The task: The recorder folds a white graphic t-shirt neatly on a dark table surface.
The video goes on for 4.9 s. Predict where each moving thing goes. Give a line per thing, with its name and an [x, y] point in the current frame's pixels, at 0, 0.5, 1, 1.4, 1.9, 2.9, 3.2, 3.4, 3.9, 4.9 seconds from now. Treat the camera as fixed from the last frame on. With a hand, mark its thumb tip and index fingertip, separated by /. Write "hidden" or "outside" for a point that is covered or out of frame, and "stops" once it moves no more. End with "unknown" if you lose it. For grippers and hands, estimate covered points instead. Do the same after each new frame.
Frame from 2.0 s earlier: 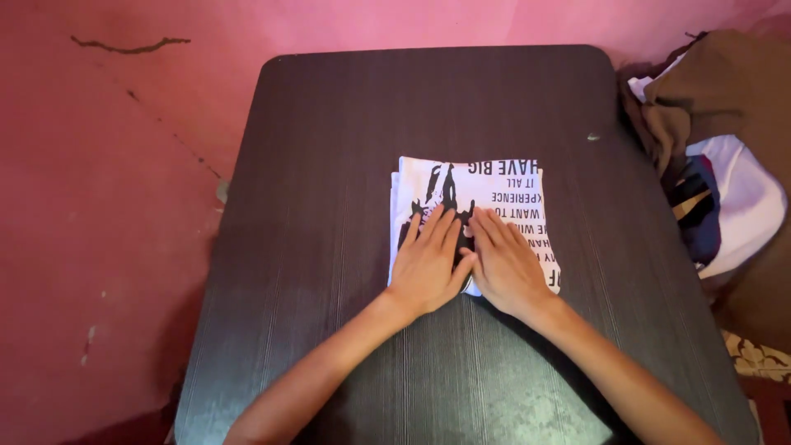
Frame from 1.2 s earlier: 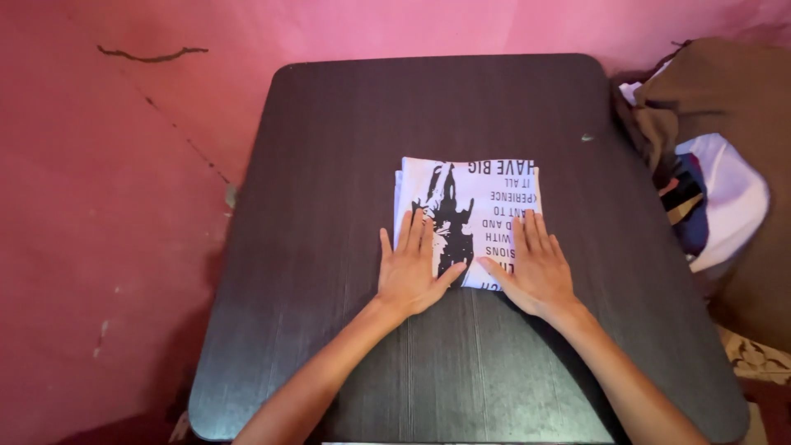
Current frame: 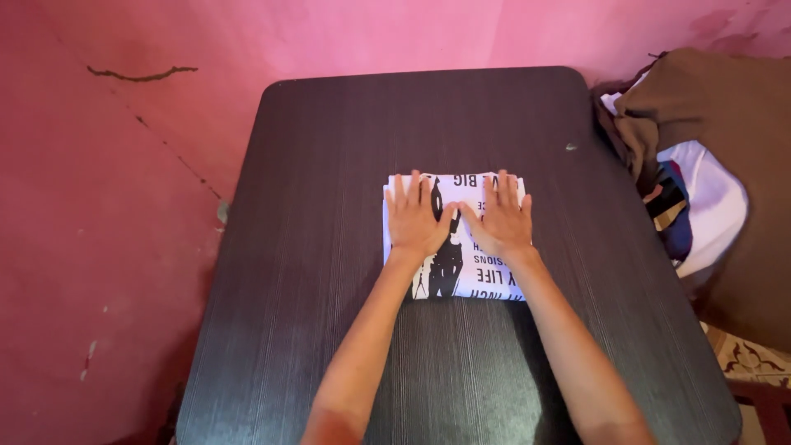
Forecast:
white graphic t-shirt: [456, 236] [460, 234] [454, 233] [457, 233] [460, 230] [432, 219] [441, 239] [440, 248] [442, 244] [433, 241]
left hand: [454, 205]/[424, 182] [433, 197]/[390, 182] [424, 199]/[391, 179] [489, 283]/[483, 251] [484, 259]/[489, 253] [383, 191]/[358, 183] [382, 247]/[353, 249] [376, 241]/[345, 257] [421, 178]/[420, 178] [394, 185]/[382, 181]
right hand: [464, 205]/[489, 182] [486, 195]/[513, 179] [500, 198]/[512, 180] [504, 200]/[515, 182] [540, 191]/[536, 184] [508, 200]/[512, 185] [529, 208]/[542, 180] [513, 223]/[529, 216] [512, 281]/[537, 241] [468, 304]/[459, 285]

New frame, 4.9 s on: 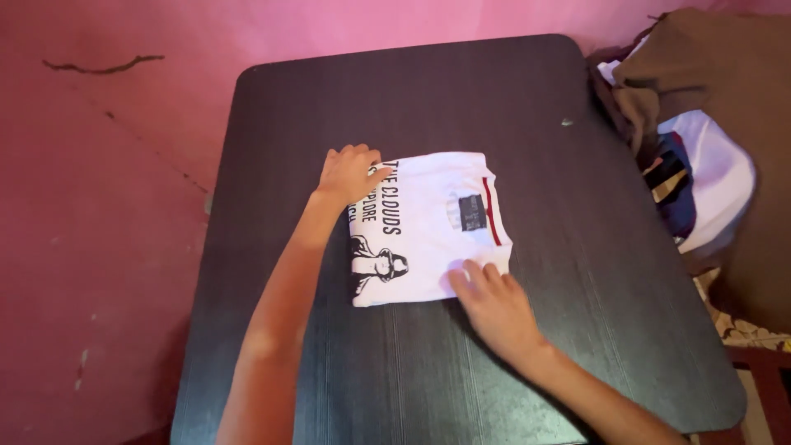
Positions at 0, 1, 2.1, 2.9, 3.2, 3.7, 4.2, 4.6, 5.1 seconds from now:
white graphic t-shirt: [428, 229] [362, 212] [375, 209] [356, 213] [348, 202] [317, 145] [307, 126] [304, 117] [302, 116]
left hand: [386, 172]/[374, 168] [347, 255]/[320, 222] [345, 188]/[318, 162] [331, 281]/[334, 246] [319, 266]/[322, 235] [289, 201]/[280, 176] [275, 175]/[273, 155] [273, 165]/[271, 149] [277, 167]/[269, 148]
right hand: [464, 292]/[455, 273] [408, 272]/[418, 227] [422, 181]/[420, 170] [411, 276]/[406, 235] [400, 249]/[394, 216] [365, 188]/[364, 159] [351, 162]/[345, 142] [346, 152]/[340, 136] [346, 154]/[341, 136]

